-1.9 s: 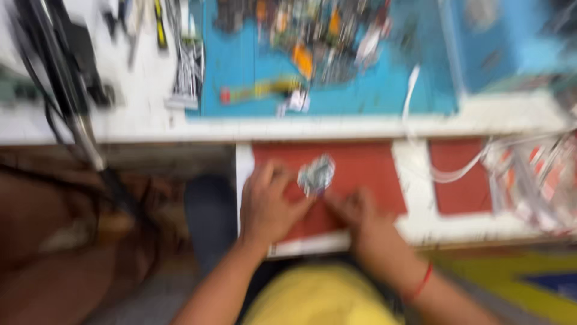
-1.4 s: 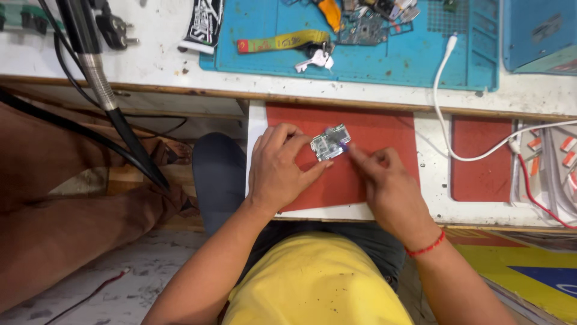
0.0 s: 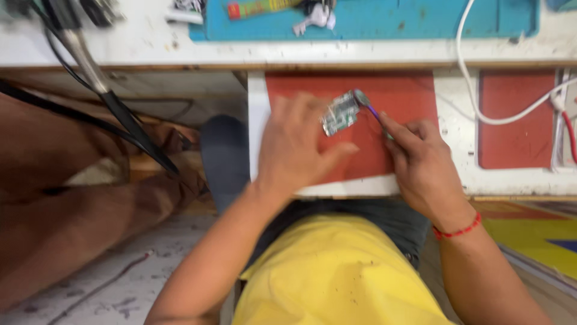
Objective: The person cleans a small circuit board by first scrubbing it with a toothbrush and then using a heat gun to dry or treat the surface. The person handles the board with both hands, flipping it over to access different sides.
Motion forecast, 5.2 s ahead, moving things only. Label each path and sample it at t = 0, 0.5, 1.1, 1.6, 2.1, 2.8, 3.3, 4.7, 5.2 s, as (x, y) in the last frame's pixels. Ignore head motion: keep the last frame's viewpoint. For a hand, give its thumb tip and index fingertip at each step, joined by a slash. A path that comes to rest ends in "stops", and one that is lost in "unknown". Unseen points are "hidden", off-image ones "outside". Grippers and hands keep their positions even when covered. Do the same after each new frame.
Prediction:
purple toothbrush: (377, 116) (366, 111) (364, 108) (357, 109) (359, 111) (356, 121) (364, 111) (358, 125) (372, 109)
small green and silver circuit board: (341, 113) (327, 100) (335, 101) (334, 105) (340, 104) (339, 100) (340, 100) (346, 101) (345, 107)
left hand: (354, 148)/(331, 105) (333, 135)/(318, 106) (335, 135)/(316, 105) (331, 136)/(317, 110) (331, 134)/(313, 104) (332, 133)/(315, 98) (331, 130)/(317, 104) (337, 130)/(320, 105) (336, 133)/(319, 109)
right hand: (392, 144)/(382, 117) (387, 149)/(367, 111) (387, 138)/(368, 104) (378, 146)/(363, 107) (387, 144)/(363, 106) (384, 152)/(359, 114) (386, 144)/(369, 105) (381, 156)/(361, 119) (388, 135)/(378, 104)

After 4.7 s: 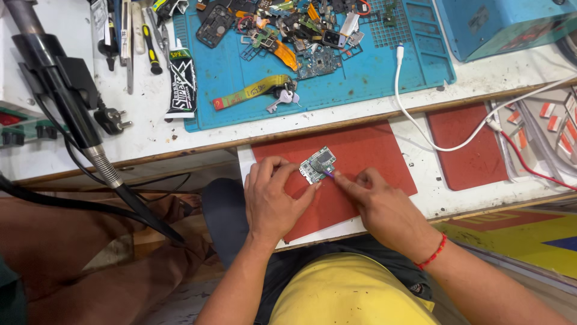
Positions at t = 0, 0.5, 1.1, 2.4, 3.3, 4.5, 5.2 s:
purple toothbrush: (334, 178) (343, 163) (297, 191) (297, 201) (292, 199) (277, 196) (282, 191)
small green and silver circuit board: (317, 165) (318, 170) (311, 168) (313, 175) stops
left hand: (316, 187)/(298, 168) (316, 190)/(298, 172) (304, 190)/(319, 200) (290, 224)/(289, 206) (286, 222)/(286, 208) (271, 218)/(272, 208) (279, 211)/(275, 198)
right hand: (360, 202)/(336, 172) (362, 183)/(347, 158) (327, 213)/(332, 175) (326, 190)/(325, 158) (331, 175)/(325, 157) (327, 174)/(321, 158) (327, 178)/(321, 160)

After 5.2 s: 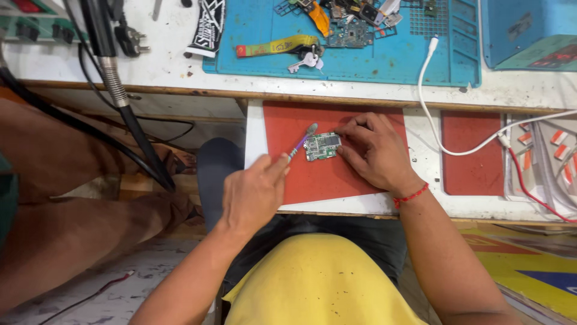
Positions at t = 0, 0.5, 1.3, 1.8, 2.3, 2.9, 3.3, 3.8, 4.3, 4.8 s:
purple toothbrush: (294, 152) (304, 171) (293, 160) (294, 160) (290, 164) (290, 153) (291, 147) (293, 160) (290, 163) (281, 156)
left hand: (287, 170)/(286, 157) (293, 185)/(296, 173) (278, 174)/(285, 166) (285, 176)/(286, 165) (283, 182)/(284, 171) (280, 168)/(284, 159) (281, 165)/(283, 154) (282, 172)/(288, 164) (280, 179)/(283, 170) (274, 172)/(273, 162)
right hand: (340, 149)/(339, 131) (339, 148)/(337, 128) (339, 148)/(337, 128) (324, 162)/(324, 132) (331, 162)/(333, 136) (339, 148)/(335, 128) stops

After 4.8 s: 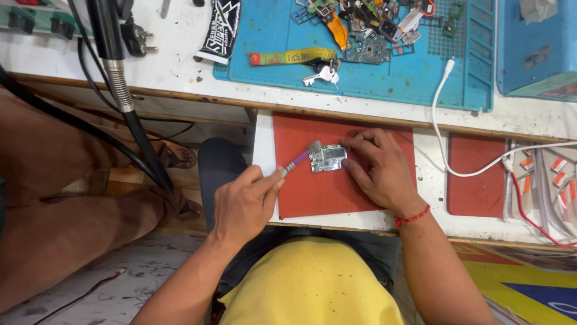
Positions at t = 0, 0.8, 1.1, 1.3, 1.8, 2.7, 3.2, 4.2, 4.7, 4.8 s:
purple toothbrush: (290, 167) (300, 179) (286, 166) (289, 173) (295, 169) (291, 168) (297, 174) (291, 167) (295, 176) (296, 174)
left hand: (282, 183)/(282, 173) (290, 194)/(294, 182) (279, 181)/(279, 169) (281, 190)/(282, 179) (286, 184)/(288, 175) (283, 183)/(283, 173) (286, 190)/(291, 178) (282, 185)/(283, 172) (285, 190)/(289, 180) (286, 190)/(287, 177)

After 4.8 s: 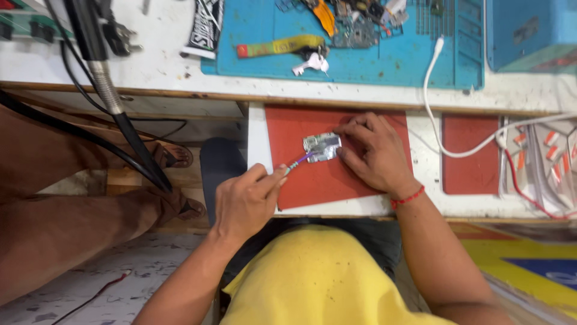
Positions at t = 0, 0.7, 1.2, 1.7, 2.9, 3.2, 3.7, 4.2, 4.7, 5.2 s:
purple toothbrush: (294, 165) (299, 164) (289, 158) (295, 162) (342, 151) (334, 158) (335, 166) (338, 156) (344, 147) (337, 159)
left hand: (285, 181)/(285, 168) (290, 181)/(291, 171) (283, 178)/(282, 166) (289, 178)/(288, 164) (322, 171)/(310, 144) (322, 168)/(306, 143) (319, 169)/(304, 145) (324, 170)/(301, 150) stops
right hand: (342, 151)/(338, 132) (342, 150)/(341, 131) (343, 152)/(340, 133) (341, 154)/(339, 136) (357, 178)/(343, 145) (355, 184)/(335, 151) (353, 191)/(333, 154) (358, 181)/(336, 148) (360, 168)/(341, 135) (354, 178)/(331, 149)

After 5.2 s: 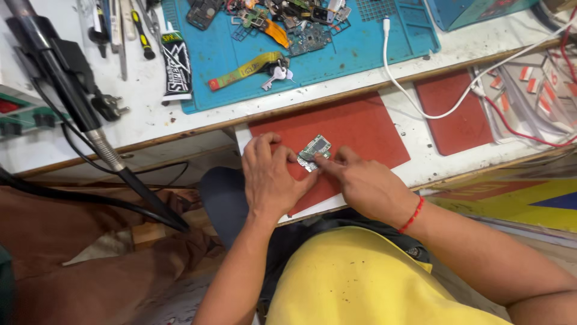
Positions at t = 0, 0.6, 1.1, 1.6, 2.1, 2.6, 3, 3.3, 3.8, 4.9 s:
purple toothbrush: (324, 163) (321, 158) (321, 171) (331, 148) (327, 167) (324, 162) (325, 174) (330, 164) (331, 187) (330, 163)
small green and silver circuit board: (314, 153) (310, 158) (312, 157) (311, 158) (308, 158) (309, 161) (310, 165) (311, 162) (309, 159) (303, 153)
right hand: (344, 176)/(315, 155) (344, 175)/(318, 148) (338, 183)/(311, 160) (351, 167)/(330, 139) (348, 181)/(321, 157) (346, 177)/(313, 152) (342, 187)/(314, 165) (348, 179)/(322, 156) (340, 198)/(321, 154) (355, 182)/(323, 156)

